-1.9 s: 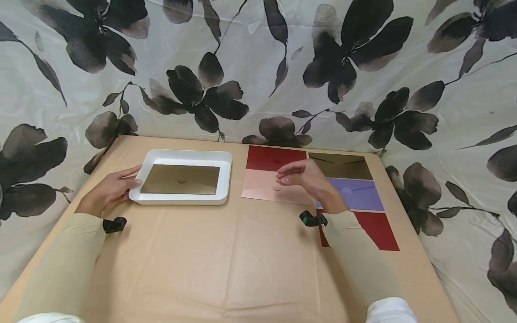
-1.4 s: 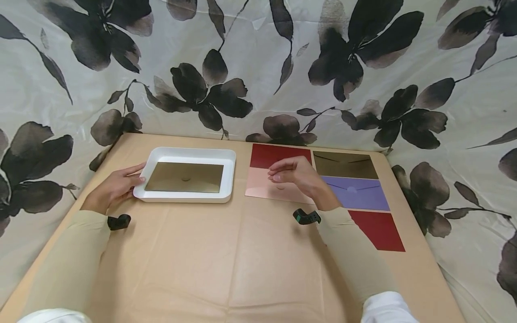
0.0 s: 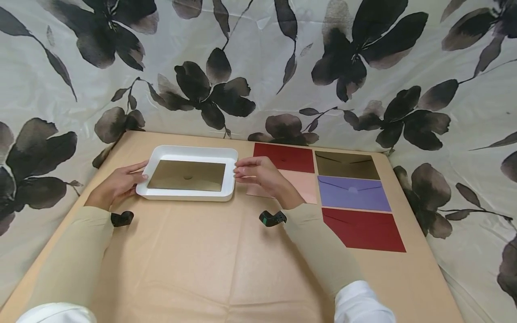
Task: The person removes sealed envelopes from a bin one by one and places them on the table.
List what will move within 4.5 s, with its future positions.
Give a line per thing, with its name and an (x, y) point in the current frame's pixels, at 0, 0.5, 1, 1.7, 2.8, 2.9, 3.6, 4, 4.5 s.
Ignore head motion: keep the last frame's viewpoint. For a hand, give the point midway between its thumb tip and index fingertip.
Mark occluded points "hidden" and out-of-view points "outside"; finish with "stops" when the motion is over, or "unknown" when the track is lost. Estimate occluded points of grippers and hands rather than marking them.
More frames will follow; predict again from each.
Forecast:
gold envelope: (187, 176) (187, 176) (187, 173) (186, 174) (193, 171) (194, 171) (200, 173) (207, 175) (213, 176)
right hand: (234, 168) (219, 159) (215, 163) (208, 169) (222, 168) (223, 168) (230, 170) (237, 172) (244, 174)

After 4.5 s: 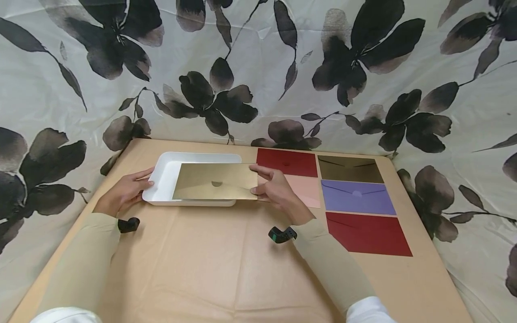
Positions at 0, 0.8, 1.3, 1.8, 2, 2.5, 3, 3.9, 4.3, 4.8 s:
gold envelope: (217, 181) (232, 186) (240, 189) (246, 194) (248, 195) (255, 197) (260, 201) (273, 204) (277, 207) (282, 214)
right hand: (248, 178) (263, 183) (271, 187) (277, 192) (279, 193) (286, 197) (291, 201) (306, 204) (309, 208) (313, 215)

